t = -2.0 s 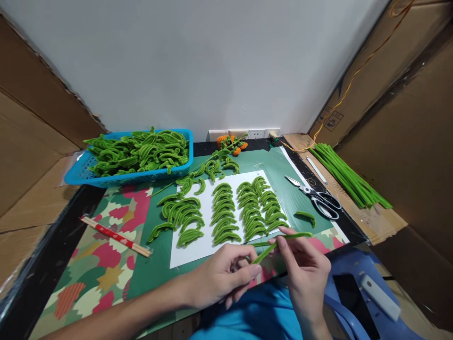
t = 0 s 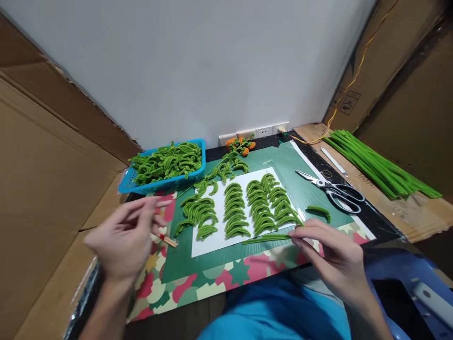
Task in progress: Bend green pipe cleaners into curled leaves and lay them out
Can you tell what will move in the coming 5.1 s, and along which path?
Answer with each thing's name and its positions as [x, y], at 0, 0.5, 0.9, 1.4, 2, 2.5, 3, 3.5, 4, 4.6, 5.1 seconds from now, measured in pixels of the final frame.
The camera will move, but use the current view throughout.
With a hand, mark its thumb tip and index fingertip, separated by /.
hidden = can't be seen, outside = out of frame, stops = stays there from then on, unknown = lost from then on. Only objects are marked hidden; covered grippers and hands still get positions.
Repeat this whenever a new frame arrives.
green pipe cleaner: [297, 232] [288, 243] [292, 253] [263, 250] [250, 258] [250, 258] [249, 255] [252, 256] [253, 262] [250, 250] [248, 252]
left hand: [157, 200]/[156, 200] [92, 230]/[97, 209] [161, 219]/[176, 218] [262, 246]/[257, 247] [253, 244]/[246, 245] [255, 251]/[251, 268] [251, 244]/[255, 258] [241, 245]/[248, 262] [251, 259]/[251, 281] [247, 248]/[241, 275] [246, 252]/[238, 277]
right hand: [297, 240]/[289, 239] [294, 257]/[284, 260] [292, 257]/[291, 261] [269, 255]/[269, 261] [253, 268]/[253, 274] [244, 272]/[250, 276] [268, 255]/[265, 241] [267, 254]/[269, 245] [257, 252]/[262, 254] [252, 247]/[251, 242] [249, 250]/[249, 252]

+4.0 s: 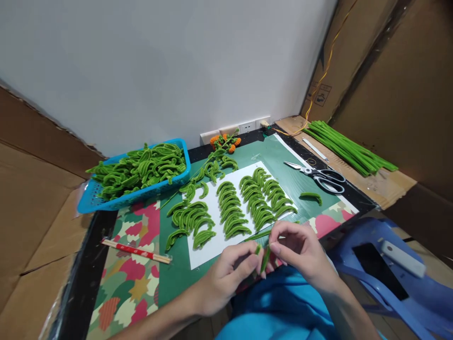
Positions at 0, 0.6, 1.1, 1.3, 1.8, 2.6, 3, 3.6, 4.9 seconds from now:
green pipe cleaner: [264, 259] [258, 247] [257, 250] [256, 251] [258, 249] [261, 247] [261, 247] [264, 252] [263, 260]
left hand: [262, 255]/[264, 278] [255, 246]/[253, 275] [255, 250]/[249, 279] [257, 252]/[249, 281] [251, 240]/[253, 255] [257, 256]/[255, 273] [256, 256]/[256, 270] [258, 252]/[257, 261] [262, 283]/[251, 272]
right hand: [268, 246]/[271, 248] [261, 243]/[257, 238] [258, 247]/[258, 249] [257, 250]/[256, 250] [267, 237]/[266, 239] [269, 234]/[267, 238] [265, 234]/[265, 236] [273, 232]/[272, 237] [265, 244]/[265, 252]

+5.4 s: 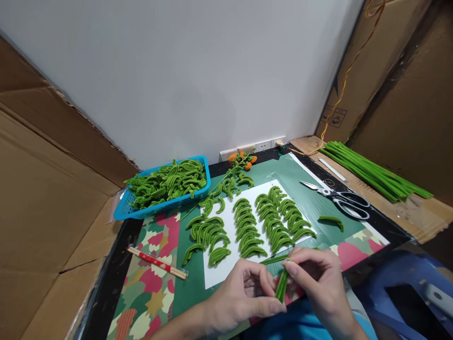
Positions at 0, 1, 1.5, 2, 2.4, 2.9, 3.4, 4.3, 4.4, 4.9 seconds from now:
green pipe cleaner: [282, 285] [280, 278] [282, 277] [281, 272] [281, 275] [282, 271] [280, 271] [285, 275] [284, 275] [284, 270]
left hand: [286, 316]/[267, 301] [280, 279]/[285, 312] [276, 274]/[282, 305] [274, 278]/[269, 296] [275, 287]/[266, 296] [277, 279]/[272, 296] [279, 280]/[279, 288] [277, 278]/[273, 294] [276, 277]/[272, 295] [279, 279]/[276, 286]
right hand: [283, 265]/[284, 276] [284, 257]/[288, 270] [288, 256]/[290, 264] [289, 257]/[289, 265] [287, 256]/[288, 266] [289, 252]/[290, 262] [282, 266]/[284, 274] [283, 276]/[286, 291] [285, 275]/[287, 291] [284, 270]/[288, 286]

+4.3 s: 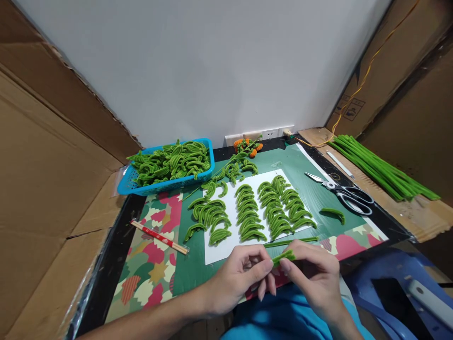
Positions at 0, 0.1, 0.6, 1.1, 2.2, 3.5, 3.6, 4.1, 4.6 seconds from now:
green pipe cleaner: [282, 258] [281, 258] [281, 253] [282, 253] [263, 248] [249, 248] [250, 249] [253, 254] [252, 243]
black and white scissors: [341, 193] [341, 193] [341, 193] [341, 193] [335, 187] [299, 243] [297, 241] [291, 247] [286, 248]
left hand: [274, 259]/[268, 274] [273, 258]/[268, 274] [276, 261]/[272, 267] [272, 253]/[267, 256] [268, 252]/[272, 259] [248, 233]/[252, 250] [250, 235]/[254, 254] [253, 239]/[257, 239] [254, 237]/[249, 238]
right hand: [280, 258]/[282, 271] [282, 258]/[283, 272] [282, 253]/[284, 267] [317, 241]/[313, 237] [346, 197]/[344, 188] [309, 248]/[299, 222] [307, 248]/[299, 223] [305, 252]/[294, 229] [301, 253]/[289, 229]

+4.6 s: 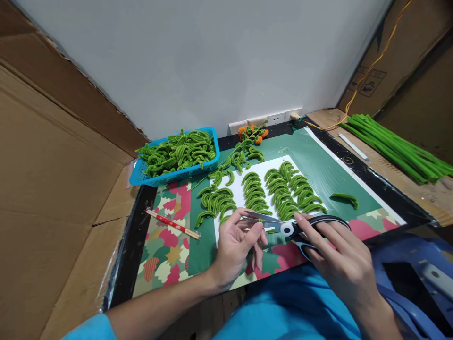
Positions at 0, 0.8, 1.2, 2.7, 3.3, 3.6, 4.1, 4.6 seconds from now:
green pipe cleaner: [259, 227] [252, 232] [252, 234] [251, 238] [249, 238] [257, 234] [254, 234] [263, 237]
black and white scissors: [294, 230] [289, 230] [290, 231] [289, 238] [294, 231] [358, 199] [373, 175] [355, 174]
left hand: [261, 221]/[256, 223] [260, 218]/[256, 225] [262, 219]/[257, 226] [268, 225]/[259, 238] [267, 223]/[264, 231] [272, 228]/[268, 226] [267, 230]/[270, 231] [266, 232]/[277, 233]
right hand: [308, 236]/[297, 213] [305, 235]/[294, 214] [305, 237]/[294, 215] [302, 241]/[291, 222] [310, 235]/[298, 216] [363, 211]/[365, 190] [381, 186]/[377, 172] [367, 183]/[358, 169]

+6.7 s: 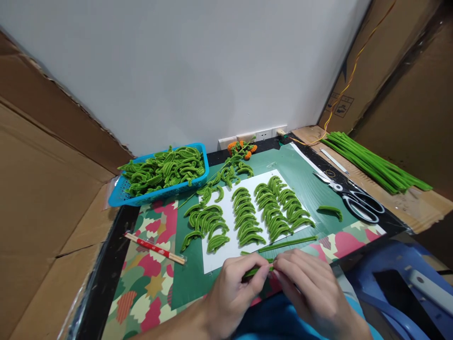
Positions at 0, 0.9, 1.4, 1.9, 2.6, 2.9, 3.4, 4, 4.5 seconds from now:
green pipe cleaner: [258, 270] [257, 267] [278, 257] [281, 255] [271, 256] [275, 254] [273, 258] [273, 260] [274, 268]
left hand: [269, 266]/[267, 284] [274, 264]/[272, 283] [269, 262]/[268, 284] [273, 267]/[275, 291] [268, 258]/[269, 263] [271, 258]/[268, 261] [272, 260]/[269, 265] [268, 257]/[264, 257] [272, 265]/[267, 274]
right hand: [280, 272]/[271, 273] [274, 261]/[274, 276] [298, 249]/[294, 255] [276, 256]/[271, 251] [285, 264]/[265, 245] [286, 261]/[283, 257] [285, 265]/[270, 257] [285, 263]/[270, 253] [285, 276]/[274, 274]

